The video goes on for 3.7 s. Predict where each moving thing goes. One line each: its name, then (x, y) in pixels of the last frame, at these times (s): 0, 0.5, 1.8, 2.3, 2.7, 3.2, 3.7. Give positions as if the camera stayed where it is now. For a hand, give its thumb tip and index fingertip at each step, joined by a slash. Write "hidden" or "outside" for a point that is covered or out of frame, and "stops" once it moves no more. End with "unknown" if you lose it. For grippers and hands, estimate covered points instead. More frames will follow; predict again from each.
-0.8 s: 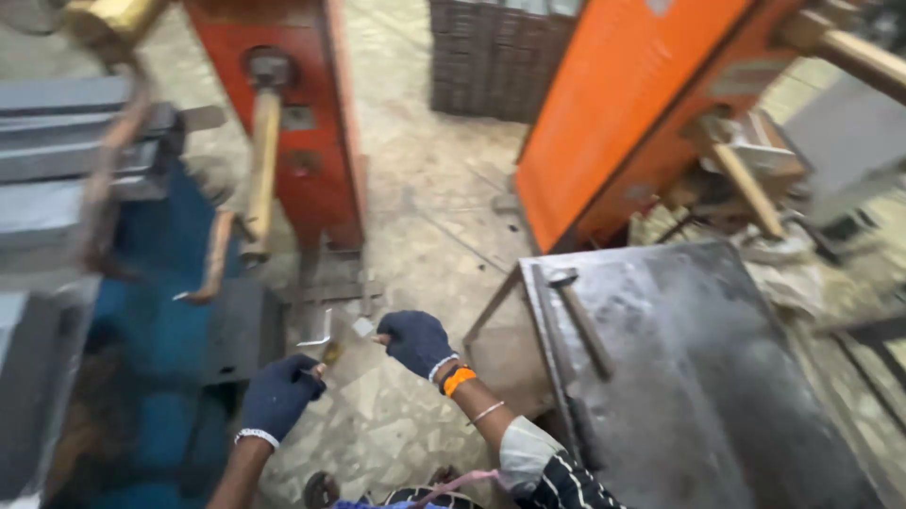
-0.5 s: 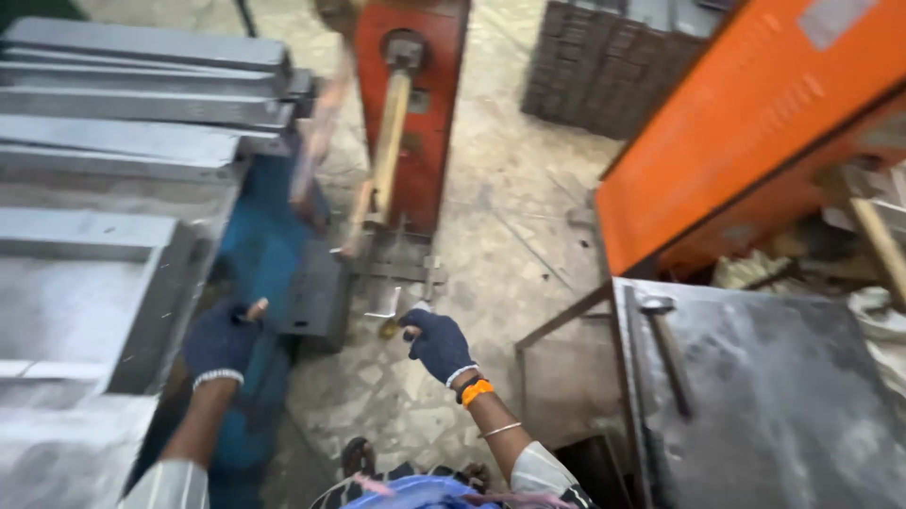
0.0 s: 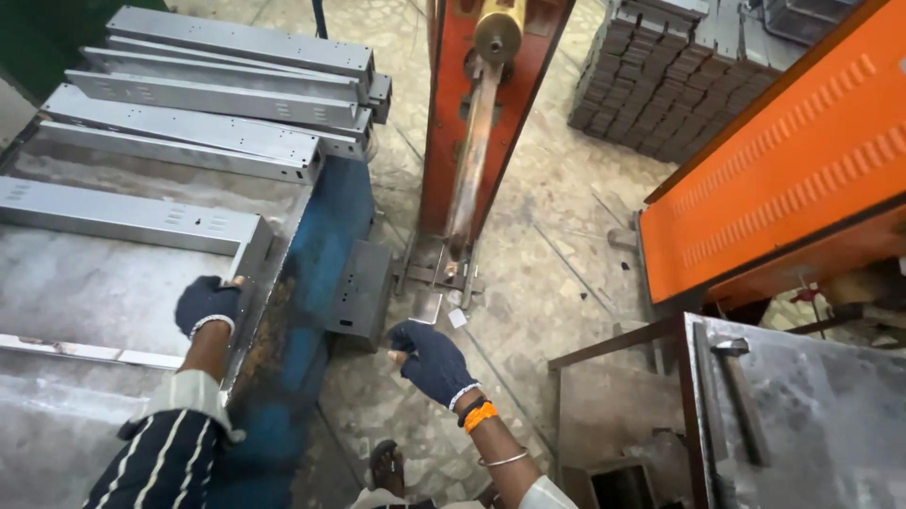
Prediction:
gray rectangular sheet-metal frame: (125, 276) (174, 287) (634, 474) (560, 458) (523, 406) (483, 393) (474, 374)
thin metal pin: hidden hidden (532, 459) (438, 443) (432, 387) (424, 323) (417, 263)
left hand: (242, 280)/(219, 283) (267, 313)/(259, 306) (563, 451)/(561, 454) (478, 424)/(480, 410) (501, 401)/(507, 391) (414, 389)/(444, 339) (412, 271)/(423, 262)
right hand: (392, 354)/(394, 334) (430, 373)/(431, 360) (586, 411)/(559, 385) (503, 347)/(477, 330) (503, 329)/(514, 288) (464, 370)/(504, 284) (473, 366)/(506, 278)

